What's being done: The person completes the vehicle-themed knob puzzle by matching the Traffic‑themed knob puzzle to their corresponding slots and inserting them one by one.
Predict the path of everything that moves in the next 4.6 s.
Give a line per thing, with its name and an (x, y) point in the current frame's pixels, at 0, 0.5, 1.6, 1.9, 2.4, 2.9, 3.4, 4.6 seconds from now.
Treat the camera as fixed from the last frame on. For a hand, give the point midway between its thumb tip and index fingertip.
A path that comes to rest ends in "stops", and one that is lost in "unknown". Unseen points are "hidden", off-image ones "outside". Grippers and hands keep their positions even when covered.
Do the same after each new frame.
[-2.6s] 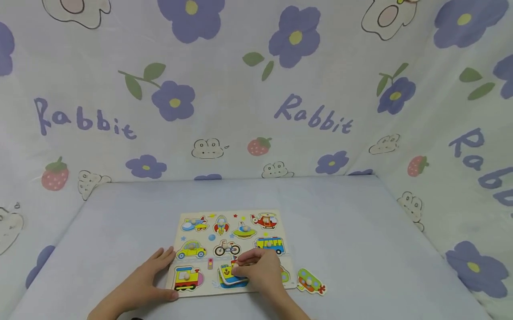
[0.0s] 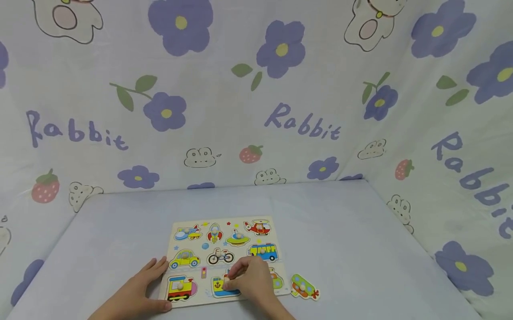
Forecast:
green submarine puzzle piece: (304, 287) (304, 287) (305, 287) (305, 287) (307, 287) (308, 286) (299, 275) (270, 281)
right hand: (234, 270) (236, 268) (302, 270) (302, 273) (304, 275) (303, 270) (297, 260) (271, 263)

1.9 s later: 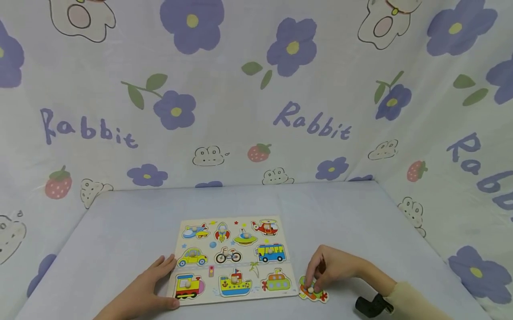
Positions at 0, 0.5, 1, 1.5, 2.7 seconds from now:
green submarine puzzle piece: (313, 290) (315, 290) (316, 289) (307, 277) (277, 282)
right hand: (310, 275) (311, 278) (311, 272) (305, 262) (279, 264)

